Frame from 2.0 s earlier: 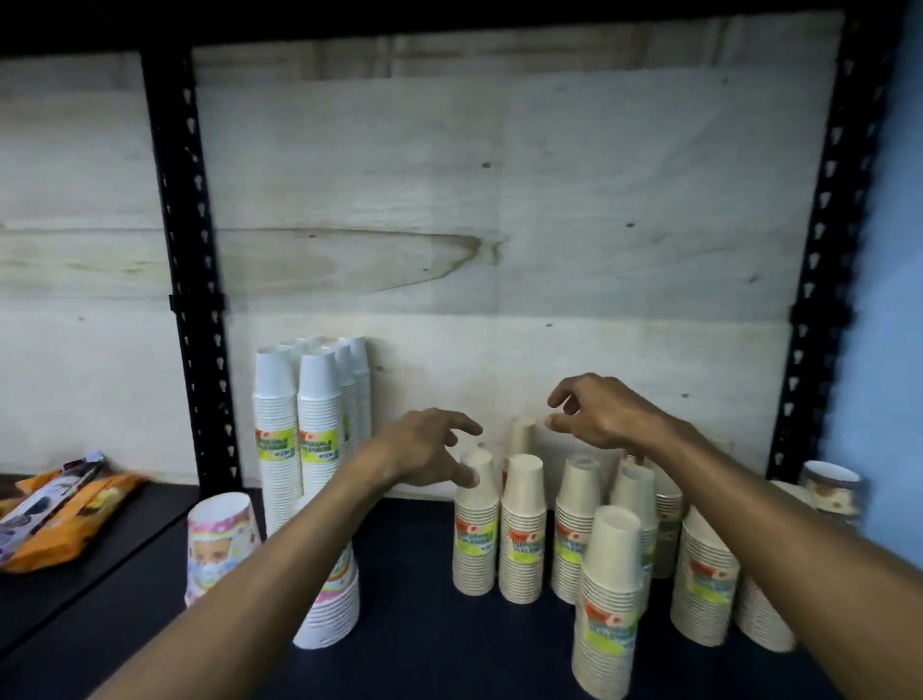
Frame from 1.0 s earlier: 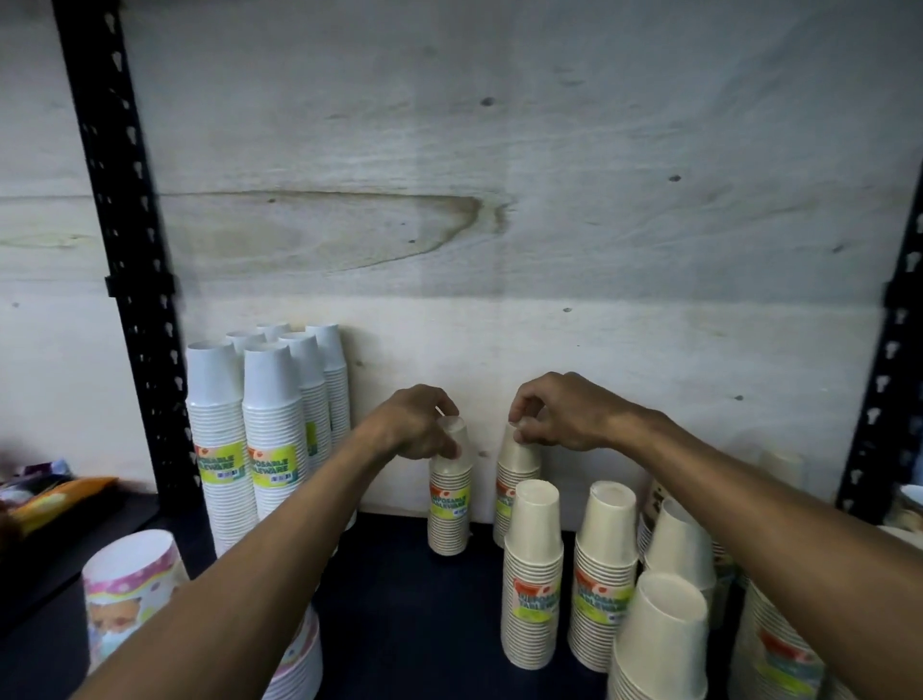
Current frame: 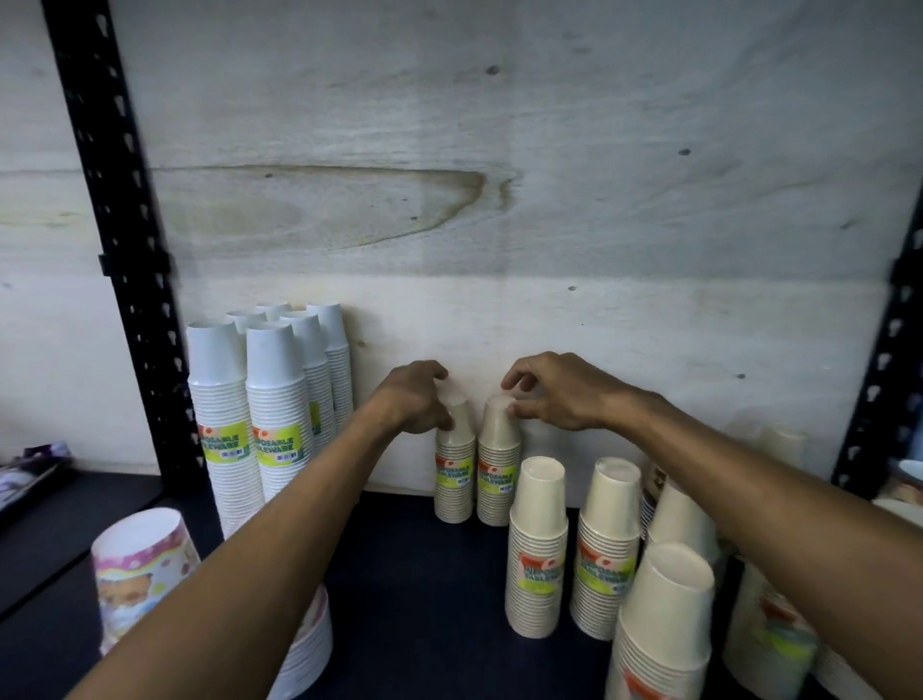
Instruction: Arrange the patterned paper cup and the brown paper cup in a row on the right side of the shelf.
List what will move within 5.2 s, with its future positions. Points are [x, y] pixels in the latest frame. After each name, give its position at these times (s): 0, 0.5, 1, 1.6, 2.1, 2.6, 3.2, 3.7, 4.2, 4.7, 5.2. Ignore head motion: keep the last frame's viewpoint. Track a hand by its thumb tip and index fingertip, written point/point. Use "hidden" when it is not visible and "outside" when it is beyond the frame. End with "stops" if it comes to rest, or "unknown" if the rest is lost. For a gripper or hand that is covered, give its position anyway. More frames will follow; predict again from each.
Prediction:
beige paper cup stack: [454, 462] [456, 409] stops
beige paper cup stack: [537, 548] [534, 547] [504, 524] [450, 485] [449, 486] [454, 505] stops
beige paper cup stack: [606, 548] [602, 547] [584, 516] [541, 469] [540, 465] [546, 411] stops
beige paper cup stack: [662, 635] [662, 635] [662, 635] [662, 635] [662, 635] [662, 635] [645, 651] [560, 561] [497, 489] stops
beige paper cup stack: [682, 520] [682, 520] [682, 520] [682, 520] [682, 520] [682, 520] [694, 567] [638, 534] [575, 503] [555, 492] [546, 496]
left hand: [454, 421]/[444, 371] [556, 472]/[532, 455] [520, 495]/[500, 445] [462, 447]/[448, 414] [458, 451]/[446, 417] [464, 442]/[437, 382] [707, 663]/[653, 532] [589, 537]/[589, 461] [505, 463]/[507, 414] [508, 458]/[510, 414] [497, 454]/[507, 411]
right hand: [506, 409]/[502, 387] [597, 460]/[597, 453] [587, 468]/[580, 442] [536, 422]/[540, 401] [534, 420]/[540, 394] [574, 414]/[582, 383] [686, 525]/[664, 475] [636, 487]/[625, 438] [570, 457]/[571, 423] [547, 447]/[553, 419] [540, 447]/[548, 432]

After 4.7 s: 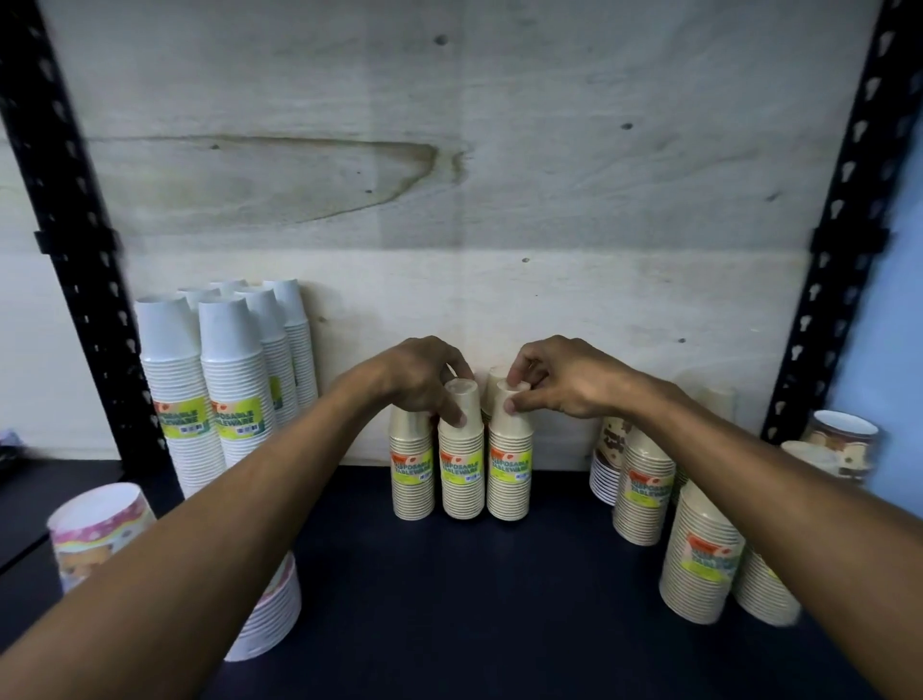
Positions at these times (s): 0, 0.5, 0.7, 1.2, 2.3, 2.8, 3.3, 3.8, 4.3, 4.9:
beige paper cup stack: [461, 450] [455, 454] [455, 453] [459, 478] stops
beige paper cup stack: [509, 452] [500, 455] [500, 455] [498, 398] stops
beige paper cup stack: [702, 548] [702, 548] [702, 548] [702, 548] [699, 543] [476, 506] [405, 489] stops
beige paper cup stack: [773, 577] [773, 577] [773, 577] [773, 577] [822, 566] [603, 511] [514, 489] [503, 489] stops
left hand: [466, 423]/[469, 382] [456, 420]/[467, 380] [458, 421]/[465, 376] [477, 393]/[478, 341] [724, 497]/[701, 438] [493, 461]/[489, 408] [420, 451]/[422, 403] [408, 455]/[410, 397] [410, 435]/[409, 367] [609, 414]/[591, 363]
right hand: [502, 411]/[508, 386] [496, 411]/[503, 397] [496, 411]/[503, 393] [583, 411]/[588, 386] [810, 502]/[786, 456] [602, 456]/[593, 413] [510, 446]/[511, 401] [495, 453]/[494, 410] [516, 426]/[523, 390] [698, 402]/[700, 375]

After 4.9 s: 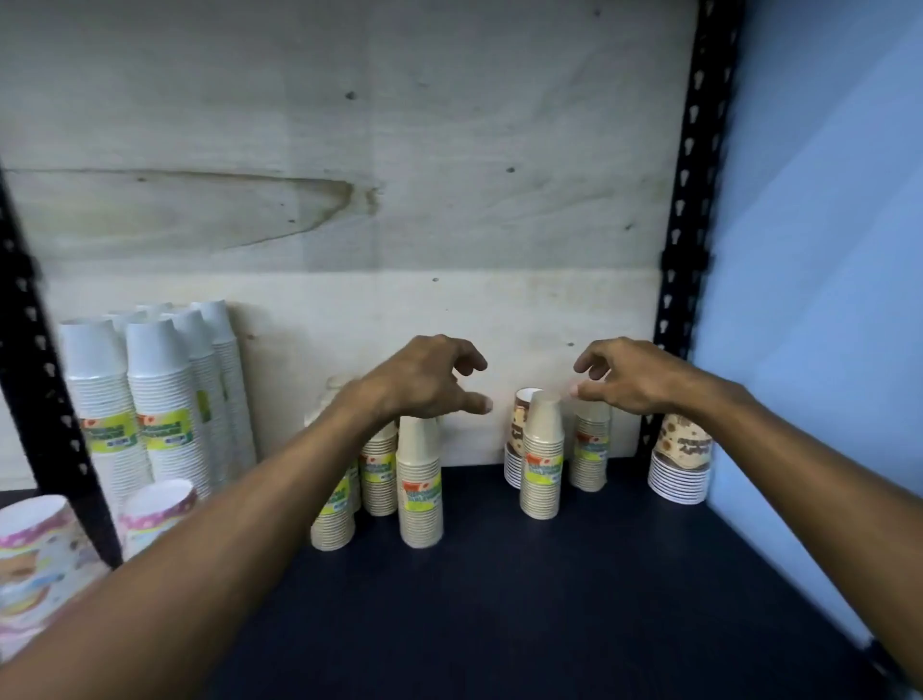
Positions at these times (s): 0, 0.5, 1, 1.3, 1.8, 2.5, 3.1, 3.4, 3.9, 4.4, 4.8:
beige paper cup stack: [542, 456] [546, 455] [539, 471] [487, 500] [302, 520] [281, 516] [294, 517] [335, 513] [369, 512] [368, 502] [368, 502]
beige paper cup stack: [590, 440] [595, 425] [613, 454] [601, 506] [398, 527] [363, 482] [367, 481] [371, 421] stops
left hand: [494, 403]/[485, 363] [577, 412]/[564, 383] [565, 432]/[550, 401] [513, 448]/[501, 410] [320, 464]/[329, 424] [297, 469]/[302, 426] [309, 474]/[311, 430] [345, 467]/[345, 417] [381, 469]/[370, 429] [371, 507]/[318, 435] [327, 545]/[296, 491]
right hand: [569, 391]/[575, 370] [585, 401]/[594, 372] [599, 418]/[605, 389] [585, 457]/[586, 424] [403, 468]/[409, 427] [352, 451]/[361, 412] [349, 443]/[365, 397] [393, 442]/[396, 403] [420, 480]/[433, 418] [419, 507]/[434, 467] [420, 526]/[431, 471]

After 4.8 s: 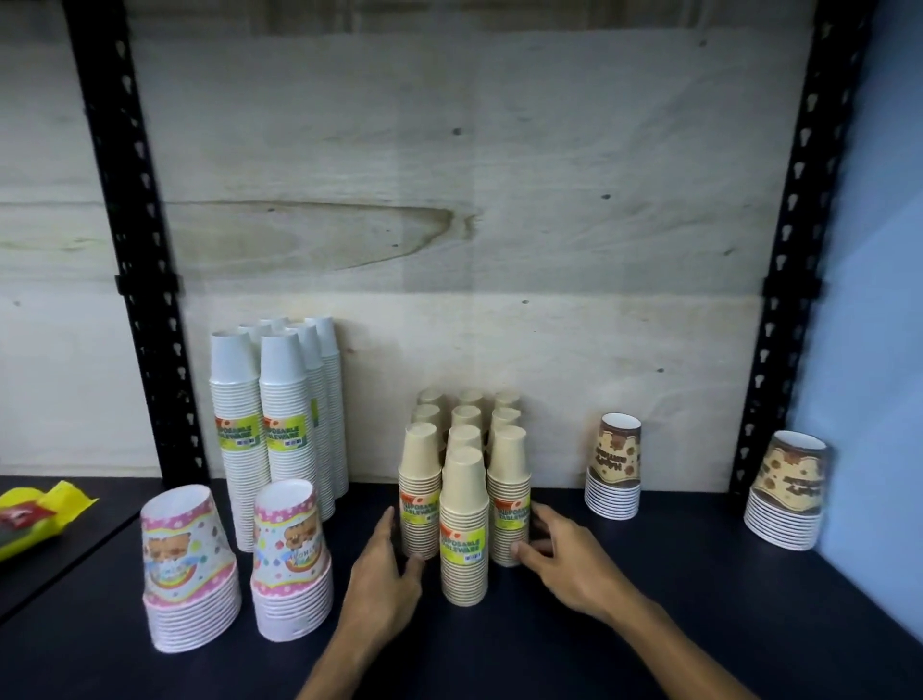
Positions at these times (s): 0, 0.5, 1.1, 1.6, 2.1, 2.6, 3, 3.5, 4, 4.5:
brown printed paper cup stack: [787, 489] [787, 489] [787, 489] [787, 489] [797, 495] [785, 489] [702, 463] [665, 464] [657, 465] [657, 464]
left hand: [420, 555]/[390, 499] [423, 540]/[404, 492] [418, 550]/[399, 495] [457, 540]/[444, 526] [623, 433]/[601, 424] [641, 447]/[624, 410] [628, 444]/[608, 407] [626, 457]/[588, 409] [618, 483]/[590, 446] [617, 483]/[587, 439]
right hand: [510, 545]/[517, 491] [509, 536]/[512, 496] [523, 559]/[540, 502] [593, 573]/[593, 545] [747, 449]/[763, 426] [776, 457]/[790, 442] [689, 438]/[697, 417] [646, 447]/[668, 409] [650, 492]/[663, 463] [654, 491]/[674, 456]

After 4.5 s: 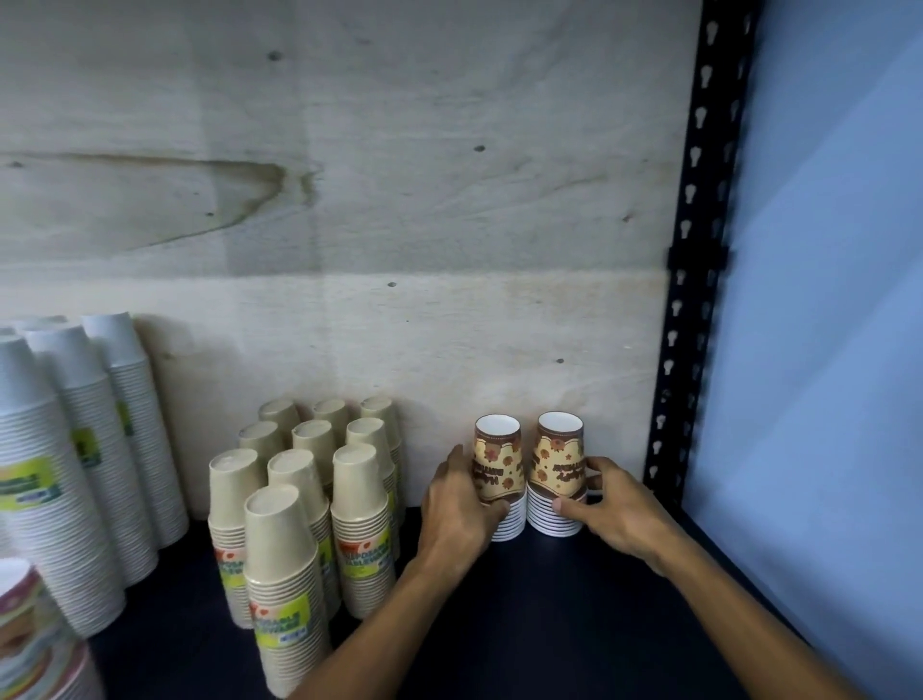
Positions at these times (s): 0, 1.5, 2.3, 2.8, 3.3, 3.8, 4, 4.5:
brown printed paper cup stack: [499, 476] [496, 454] stops
brown printed paper cup stack: [557, 473] [557, 454] stops
pink patterned paper cup stack: outside outside outside outside [456, 576] [506, 518] stops
pink patterned paper cup stack: [36, 635] [36, 635] [47, 686] outside [603, 584] [578, 509] stops
left hand: [509, 502]/[477, 449] outside outside outside/[129, 633] [481, 583]/[447, 501] [533, 500]/[501, 449] [532, 497]/[499, 450] [524, 604]/[482, 519]
right hand: [553, 507]/[579, 461] outside/[22, 514] outside outside/[304, 585] [564, 595]/[596, 490] [553, 497]/[584, 433] [548, 499]/[580, 436] [576, 581]/[597, 512]

